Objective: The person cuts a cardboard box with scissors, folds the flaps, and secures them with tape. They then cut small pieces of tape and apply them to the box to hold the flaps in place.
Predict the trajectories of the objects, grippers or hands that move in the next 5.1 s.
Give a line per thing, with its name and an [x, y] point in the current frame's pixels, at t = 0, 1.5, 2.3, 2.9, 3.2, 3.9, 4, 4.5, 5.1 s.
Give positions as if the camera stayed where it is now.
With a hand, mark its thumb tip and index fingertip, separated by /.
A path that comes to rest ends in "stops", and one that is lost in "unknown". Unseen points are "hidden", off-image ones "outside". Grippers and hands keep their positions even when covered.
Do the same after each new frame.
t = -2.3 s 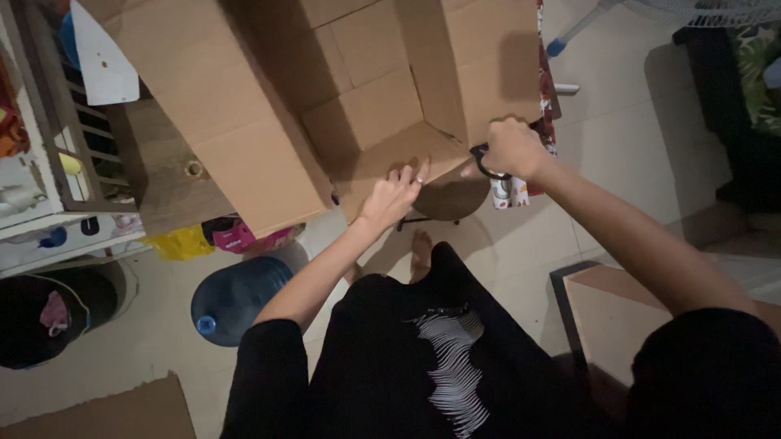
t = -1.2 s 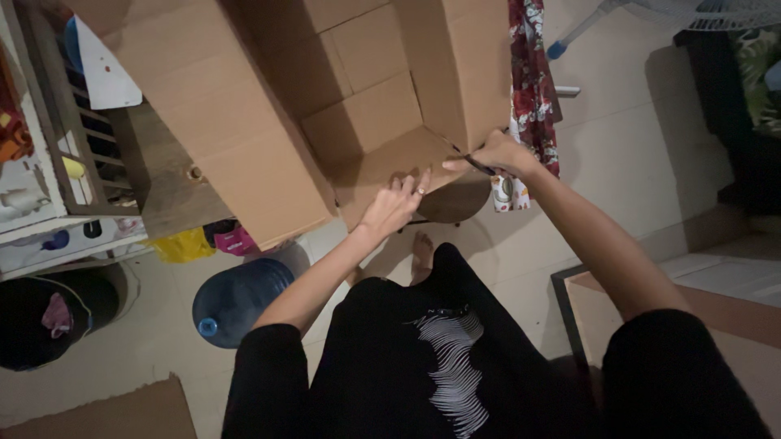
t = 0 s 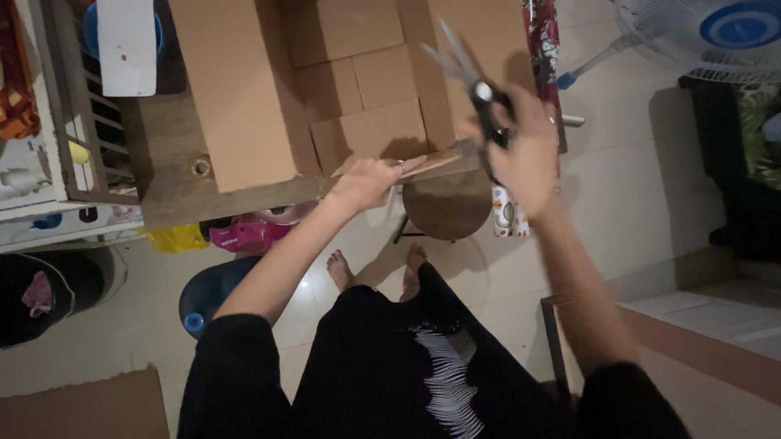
large cardboard box: [354, 85] [336, 70] [327, 84] [333, 100] [338, 99] [342, 89] stops
black-handled scissors: [483, 95] [457, 75] [457, 54] [444, 49] [490, 73] [451, 221] [457, 220] [458, 215] [453, 229]
creased cardboard panel: [384, 159] [387, 209] [373, 202] [387, 208] [388, 211] [381, 213] [380, 211] [379, 200] [387, 213]
left hand: [380, 187]/[419, 157] [425, 253]/[425, 208] [364, 220]/[371, 207] [363, 205]/[371, 192] [365, 174]/[372, 162] [359, 170]/[368, 153] [358, 172]/[368, 157] [354, 155]/[361, 146] [354, 143]/[355, 136]
right hand: [461, 136]/[489, 99] [468, 104]/[479, 83] [466, 89]/[480, 63] [456, 87]/[470, 56] [480, 100]/[496, 84] [438, 230]/[446, 227] [438, 231]/[448, 225] [456, 215]/[441, 210] [446, 243]/[454, 242]

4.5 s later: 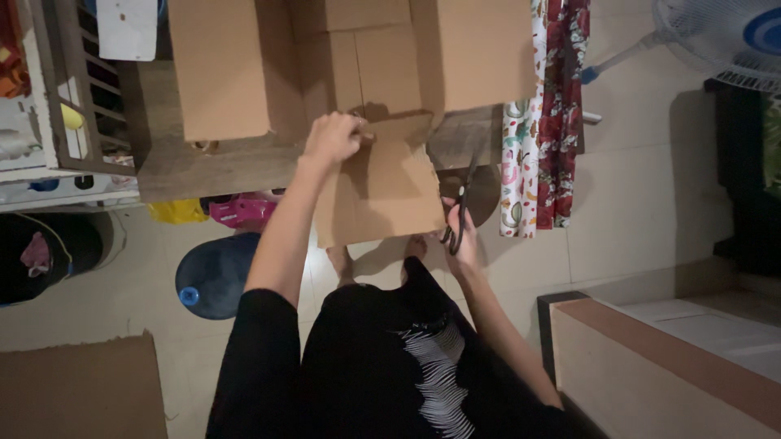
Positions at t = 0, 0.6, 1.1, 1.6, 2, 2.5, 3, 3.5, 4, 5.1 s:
large cardboard box: [356, 61] [353, 61] [344, 62] [344, 62] [344, 62] [344, 62] [344, 62] [344, 62] [344, 62] [339, 77]
black-handled scissors: [461, 205] [458, 227] [481, 203] [464, 194] [458, 180] [453, 166] [459, 183] [452, 133] [428, 156] [409, 166]
creased cardboard panel: [381, 183] [388, 197] [387, 179] [386, 179] [385, 179] [381, 171] [387, 185] [366, 220] [364, 235] [353, 210]
left hand: [357, 133]/[365, 124] [357, 120]/[359, 112] [378, 129]/[376, 117] [405, 214]/[400, 129] [404, 190]/[386, 123] [395, 181]/[394, 155] [391, 138]/[394, 124] [352, 161]/[366, 149] [366, 170]/[373, 161] [360, 228]/[377, 209]
right hand: [459, 204]/[444, 197] [447, 232]/[454, 231] [465, 184]/[459, 189] [457, 181]/[457, 187] [449, 172]/[445, 176] [447, 168]/[444, 168] [455, 185]/[460, 190] [453, 164]/[468, 147] [428, 161]/[443, 138] [443, 117]/[441, 115]

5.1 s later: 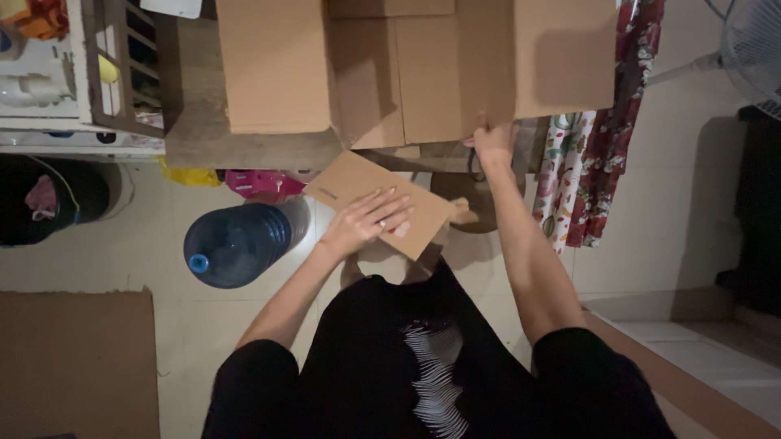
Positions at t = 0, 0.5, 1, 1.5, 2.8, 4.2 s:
large cardboard box: [412, 71] [422, 80] [403, 72] [379, 40] outside outside
creased cardboard panel: [384, 205] [294, 240] [272, 231] [256, 216] [291, 202] [396, 308]
left hand: [388, 224]/[410, 207] [298, 262]/[316, 238] [277, 255]/[295, 229] [238, 231]/[250, 217] [227, 178]/[205, 149] [364, 300]/[360, 272]
right hand: [483, 118]/[481, 116] [493, 115]/[511, 112] [490, 111]/[507, 101] [545, 64]/[559, 44] outside outside

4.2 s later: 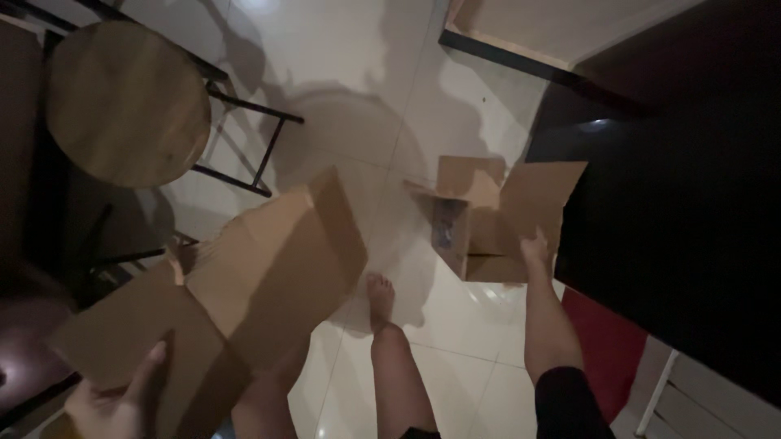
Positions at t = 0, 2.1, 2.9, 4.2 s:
creased cardboard panel: [226, 305] outside outside outside
left hand: [159, 349]/[137, 338] outside outside outside
right hand: [521, 232]/[542, 219] [45, 254]/[3, 243] outside [29, 225]/outside

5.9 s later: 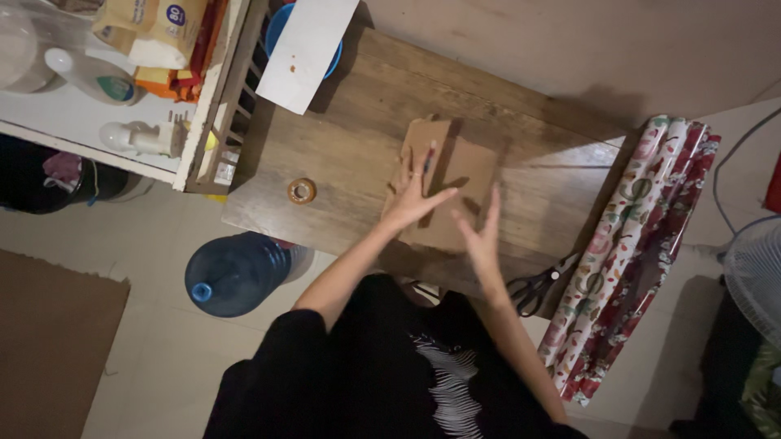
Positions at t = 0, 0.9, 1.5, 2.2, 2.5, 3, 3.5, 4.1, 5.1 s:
creased cardboard panel: [445, 183] [474, 191] stops
small yellow tape roll: [301, 190] [318, 175] [471, 229] [484, 252] [488, 261] [487, 258] [475, 240] [480, 235] [480, 234]
left hand: [453, 193]/[427, 146] [328, 190]/[301, 166] [461, 254]/[460, 217] [472, 254]/[484, 232] [477, 262]/[488, 228] [480, 254]/[489, 233] [469, 238]/[473, 223] stops
right hand: [453, 216]/[495, 186] [503, 257]/[513, 228] [480, 249]/[477, 236] [497, 281]/[504, 252] [502, 280]/[512, 264] [501, 278]/[494, 265] [487, 270]/[493, 247] [493, 263]/[491, 243] [495, 259]/[487, 247]

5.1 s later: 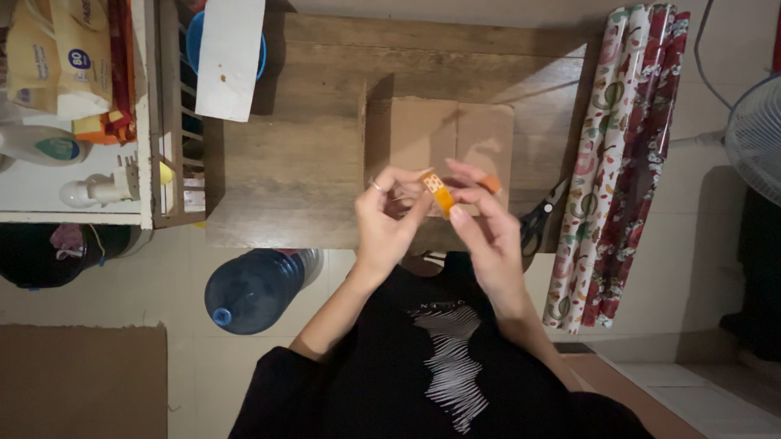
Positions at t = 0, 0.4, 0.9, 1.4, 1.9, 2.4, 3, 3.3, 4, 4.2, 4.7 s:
right hand: [453, 213]/[442, 203] [454, 204]/[447, 196] [447, 201]/[440, 196] [452, 210]/[447, 195] [448, 211]/[445, 198] [452, 208]/[448, 205] [463, 212]/[470, 195] [457, 207]/[464, 201] [471, 193]/[476, 179] [499, 177]/[494, 163] [454, 213]/[451, 186]

